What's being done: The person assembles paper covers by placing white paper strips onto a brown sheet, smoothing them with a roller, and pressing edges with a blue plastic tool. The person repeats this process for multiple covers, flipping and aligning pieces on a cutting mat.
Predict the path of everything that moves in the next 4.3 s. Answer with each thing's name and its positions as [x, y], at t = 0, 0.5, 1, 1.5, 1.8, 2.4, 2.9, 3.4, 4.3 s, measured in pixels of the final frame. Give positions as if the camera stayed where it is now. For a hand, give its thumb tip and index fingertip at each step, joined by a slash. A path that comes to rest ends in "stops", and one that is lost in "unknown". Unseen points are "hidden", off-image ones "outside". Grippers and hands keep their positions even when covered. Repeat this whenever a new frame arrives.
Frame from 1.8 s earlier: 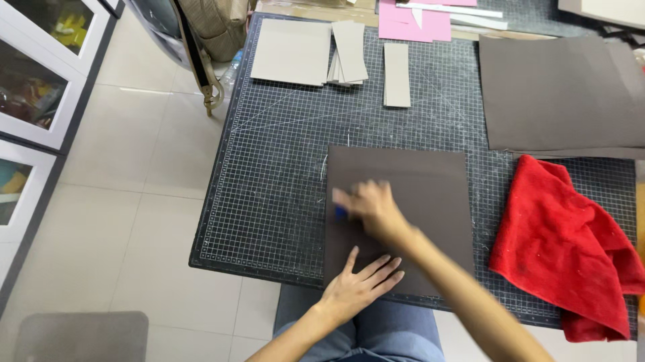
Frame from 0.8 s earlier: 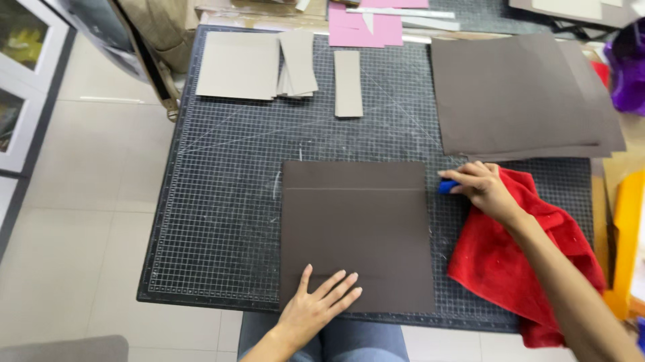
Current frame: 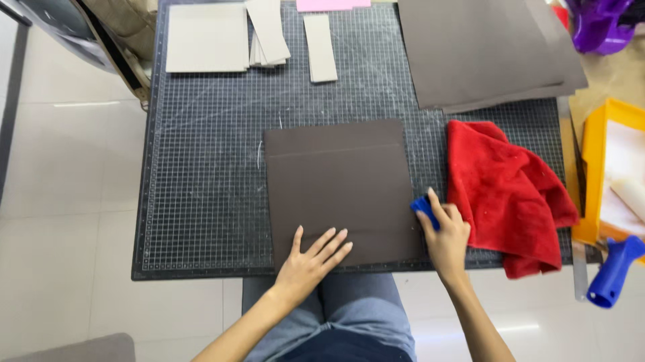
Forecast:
brown cover sheet with glued cardboard panel: [341, 194] [346, 201] [343, 195] [341, 192] [346, 188] [339, 196] [333, 194] [327, 187] [316, 195]
blue plastic squeegee: [426, 211] [319, 219] [282, 180] [264, 158] [263, 215] [360, 253] [406, 232] [331, 233] [392, 191]
left hand: [320, 262]/[349, 242] [319, 221]/[325, 220] [286, 191]/[268, 164] [269, 165]/[252, 140] [264, 225]/[256, 196] [367, 286]/[354, 250] [338, 268]/[349, 250] [340, 265]/[344, 251] [360, 250]/[347, 216]
right hand: [417, 216]/[429, 194] [330, 252]/[324, 228] [306, 205]/[315, 173] [325, 189]/[338, 164] [328, 188]/[339, 166] [365, 248]/[353, 229] [419, 250]/[401, 229] [339, 250]/[328, 230] [388, 191]/[400, 167]

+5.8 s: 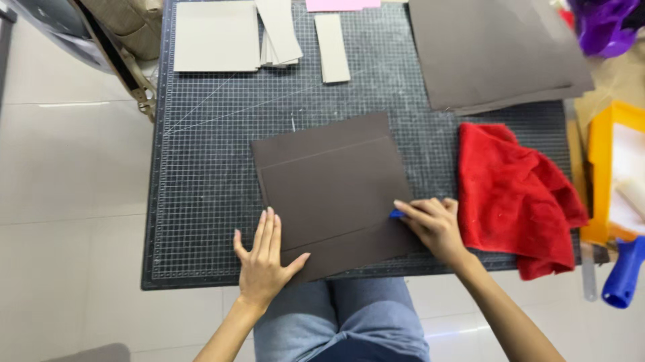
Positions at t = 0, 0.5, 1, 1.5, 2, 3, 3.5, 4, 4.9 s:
brown cover sheet with glued cardboard panel: [336, 195] [335, 193] [336, 192] [336, 196] [338, 201] [335, 198] [330, 202] [328, 209] [333, 205]
blue plastic squeegee: [400, 213] [396, 208] [383, 209] [362, 214] [324, 213] [261, 164] [377, 146] [382, 145] [383, 213]
left hand: [307, 255]/[274, 217] [307, 253]/[274, 217] [308, 253]/[274, 215] [307, 250]/[272, 215] [308, 250]/[273, 215] [310, 252]/[257, 222] stops
right hand: [407, 213]/[402, 195] [401, 211]/[391, 194] [388, 211]/[377, 194] [371, 215]/[358, 200] [329, 215]/[313, 199] [271, 171]/[255, 152] [368, 141]/[379, 121] [375, 145]/[393, 128] [379, 221]/[397, 203]

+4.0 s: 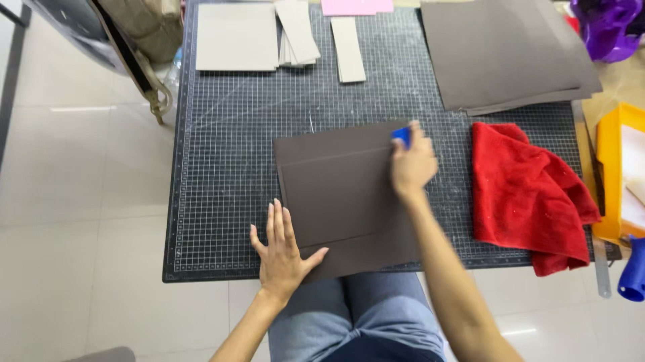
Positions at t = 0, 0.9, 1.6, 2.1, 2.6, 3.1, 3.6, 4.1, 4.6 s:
brown cover sheet with glued cardboard panel: [350, 199] [355, 195] [396, 195] [391, 196] [395, 197] [350, 193] [349, 186] [345, 191] [342, 183]
blue plastic squeegee: [402, 138] [402, 205] [424, 228] [366, 229] [339, 169] [385, 224] [334, 229] [331, 202] [343, 236]
left hand: [328, 247]/[284, 207] [328, 256]/[283, 207] [349, 223]/[331, 215] [352, 222]/[337, 212] [353, 225]/[337, 213] [332, 252]/[340, 258] [337, 246]/[343, 257] [305, 232]/[308, 234] [305, 218]/[297, 212]
right hand: [395, 138]/[414, 122] [398, 212]/[417, 195] [419, 231]/[432, 207] [368, 239]/[377, 211] [338, 175]/[346, 147] [387, 228]/[386, 208] [342, 232]/[338, 216] [336, 201]/[324, 193] [344, 234]/[343, 224]

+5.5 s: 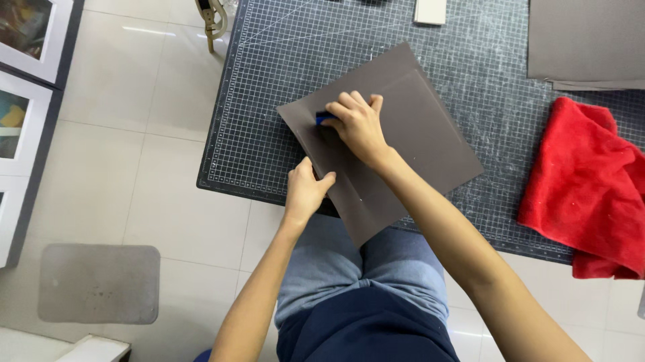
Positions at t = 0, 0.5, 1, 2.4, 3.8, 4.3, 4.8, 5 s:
brown cover sheet with glued cardboard panel: [381, 142] [376, 142] [350, 146] [412, 151] [409, 153] [406, 155] [410, 151] [411, 154]
blue plastic squeegee: [326, 119] [388, 200] [476, 196] [382, 207] [364, 123] [388, 201] [361, 195] [338, 141]
left hand: [335, 172]/[327, 163] [331, 178]/[325, 173] [375, 179]/[376, 171] [359, 178]/[346, 155] [356, 180]/[340, 157] [356, 194]/[338, 156] [367, 225]/[324, 164] [369, 226]/[318, 168]
right hand: [327, 123]/[331, 112] [395, 198]/[397, 189] [468, 200]/[475, 190] [380, 209]/[382, 198] [360, 129]/[365, 113] [384, 211]/[382, 189] [362, 192]/[354, 169] [343, 145]/[338, 121]

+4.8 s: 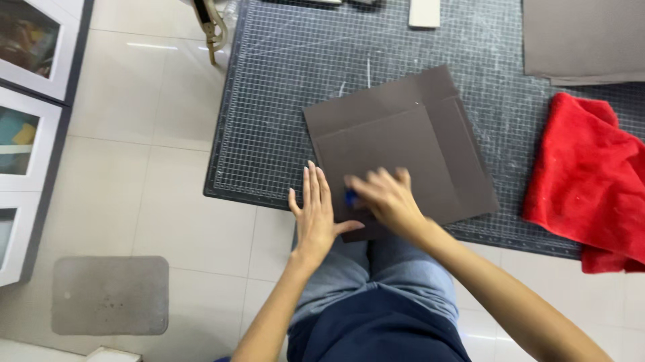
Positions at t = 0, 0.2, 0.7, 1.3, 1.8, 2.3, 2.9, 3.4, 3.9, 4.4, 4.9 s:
brown cover sheet with glued cardboard panel: [400, 153] [401, 155] [392, 159] [399, 155] [391, 171] [398, 117] [376, 152] [371, 128] [375, 130] [377, 142] [386, 153]
blue plastic squeegee: [354, 197] [329, 145] [440, 95] [364, 197] [565, 168] [565, 168] [534, 174] [449, 138] [452, 188] [496, 183] [538, 178]
off-white cardboard strip: [424, 12] [424, 12] [424, 12] [424, 12] [424, 12] [424, 12] [424, 12] [424, 12] [424, 12] [424, 12] outside
left hand: [362, 227]/[317, 169] [364, 228]/[311, 173] [363, 230]/[323, 175] [362, 226]/[327, 174] [343, 225]/[377, 208] [304, 99]/[313, 94] [373, 222]/[376, 169] [392, 199]/[384, 143] [394, 200]/[387, 143] [388, 210]/[383, 154] [391, 208]/[383, 161]
right hand: [355, 195]/[346, 172] [335, 150]/[328, 126] [434, 102]/[445, 90] [364, 199]/[365, 173] [593, 188]/[635, 174] [635, 264]/outside [520, 175]/[552, 166] [461, 156]/[443, 136] [453, 210]/[433, 187] [513, 131]/[529, 109] [405, 23]/[435, 6]

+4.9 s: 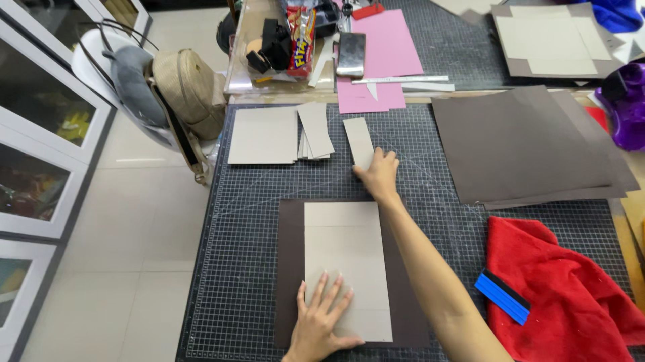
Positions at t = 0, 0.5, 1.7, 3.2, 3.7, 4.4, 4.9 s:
off-white cardboard strip: [360, 144] [379, 140] [370, 316] [362, 309] [370, 308] [366, 305] [365, 312]
off-white cardboard strip: hidden hidden [336, 329] [339, 322] stops
left hand: [364, 345]/[350, 292] outside/[361, 311] outside/[341, 309] [363, 361]/[344, 305] [365, 352]/[354, 306] [365, 347]/[358, 311] [360, 346]/[351, 313]
right hand: [354, 166]/[377, 151] [388, 164]/[385, 166] [375, 338]/[386, 305] [356, 315]/[373, 288] [374, 313]/[388, 289] [371, 306]/[380, 286] outside

